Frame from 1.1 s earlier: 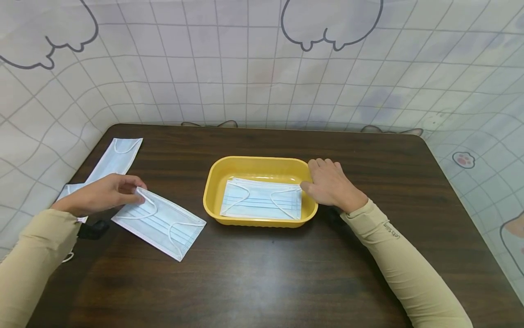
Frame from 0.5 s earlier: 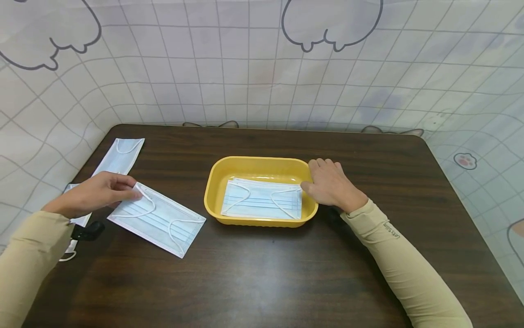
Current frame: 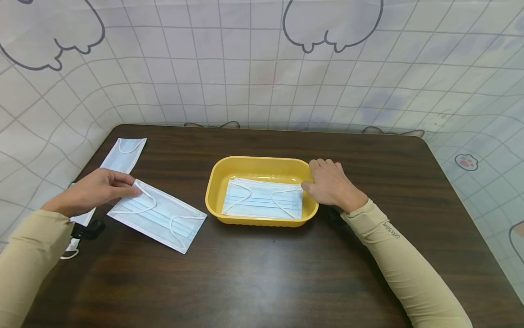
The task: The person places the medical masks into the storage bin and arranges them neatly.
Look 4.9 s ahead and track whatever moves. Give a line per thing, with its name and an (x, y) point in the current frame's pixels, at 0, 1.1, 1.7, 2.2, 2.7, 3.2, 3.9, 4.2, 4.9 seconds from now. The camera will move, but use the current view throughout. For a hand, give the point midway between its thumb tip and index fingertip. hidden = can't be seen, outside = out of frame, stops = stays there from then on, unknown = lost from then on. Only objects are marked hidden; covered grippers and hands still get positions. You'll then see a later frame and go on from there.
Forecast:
light blue medical mask: (157, 215) (144, 194) (142, 178) (148, 172) (154, 168) (162, 168) (182, 176) (189, 176) (206, 176)
left hand: (145, 190) (124, 171) (122, 157) (125, 152) (131, 150) (138, 151) (160, 157) (166, 158) (181, 159)

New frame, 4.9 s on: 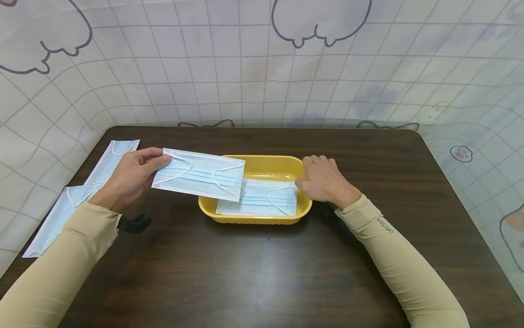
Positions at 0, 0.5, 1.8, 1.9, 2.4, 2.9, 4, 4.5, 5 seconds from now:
light blue medical mask: (199, 175) (213, 177) (245, 180) (248, 182) (256, 187) (259, 190) (257, 198) stops
left hand: (172, 158) (187, 158) (218, 161) (221, 162) (231, 167) (234, 171) (206, 151) (171, 135) (139, 133)

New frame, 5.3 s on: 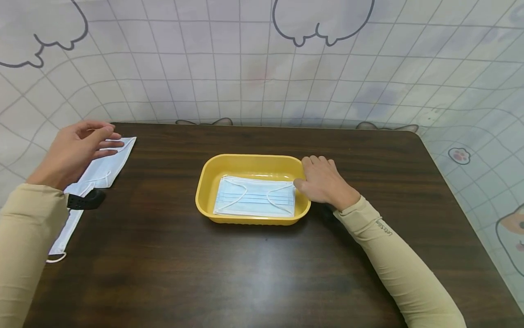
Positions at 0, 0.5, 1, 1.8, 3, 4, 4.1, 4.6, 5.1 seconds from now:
light blue medical mask: (109, 164) (109, 164) (109, 164) (114, 160) (121, 158) (133, 157) stops
left hand: (121, 133) (107, 142) (98, 155) (108, 170) (106, 170) (118, 164) (118, 164) (120, 158) (115, 154)

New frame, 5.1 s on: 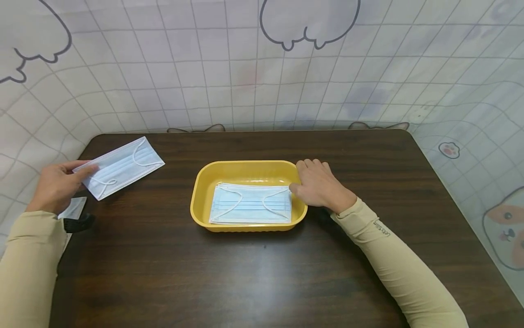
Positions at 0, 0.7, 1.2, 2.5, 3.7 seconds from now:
light blue medical mask: (120, 168) (121, 164) (127, 160) (156, 151) (215, 175)
left hand: (105, 167) (104, 161) (111, 155) (134, 143) (195, 163)

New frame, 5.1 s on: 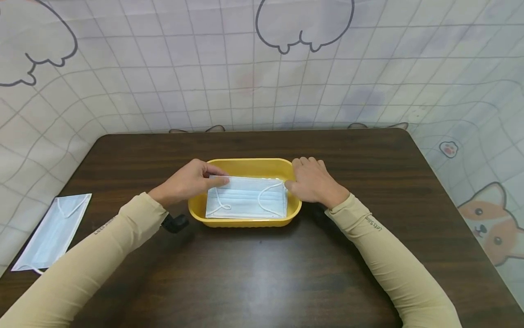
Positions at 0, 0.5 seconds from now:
left hand: (229, 180) (216, 169)

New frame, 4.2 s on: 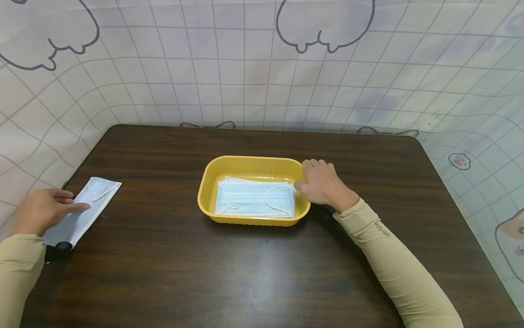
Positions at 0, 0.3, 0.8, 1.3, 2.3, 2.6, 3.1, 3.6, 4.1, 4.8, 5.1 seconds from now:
light blue medical mask: (82, 213) (86, 213) (87, 214) (88, 215) (100, 214) (104, 211) (109, 203) (118, 193) (123, 179) (137, 157) (146, 151)
left hand: (84, 200) (88, 200) (91, 205) (91, 203) (94, 202) (99, 202) (108, 196) (117, 186) (120, 173) (133, 149) (143, 143)

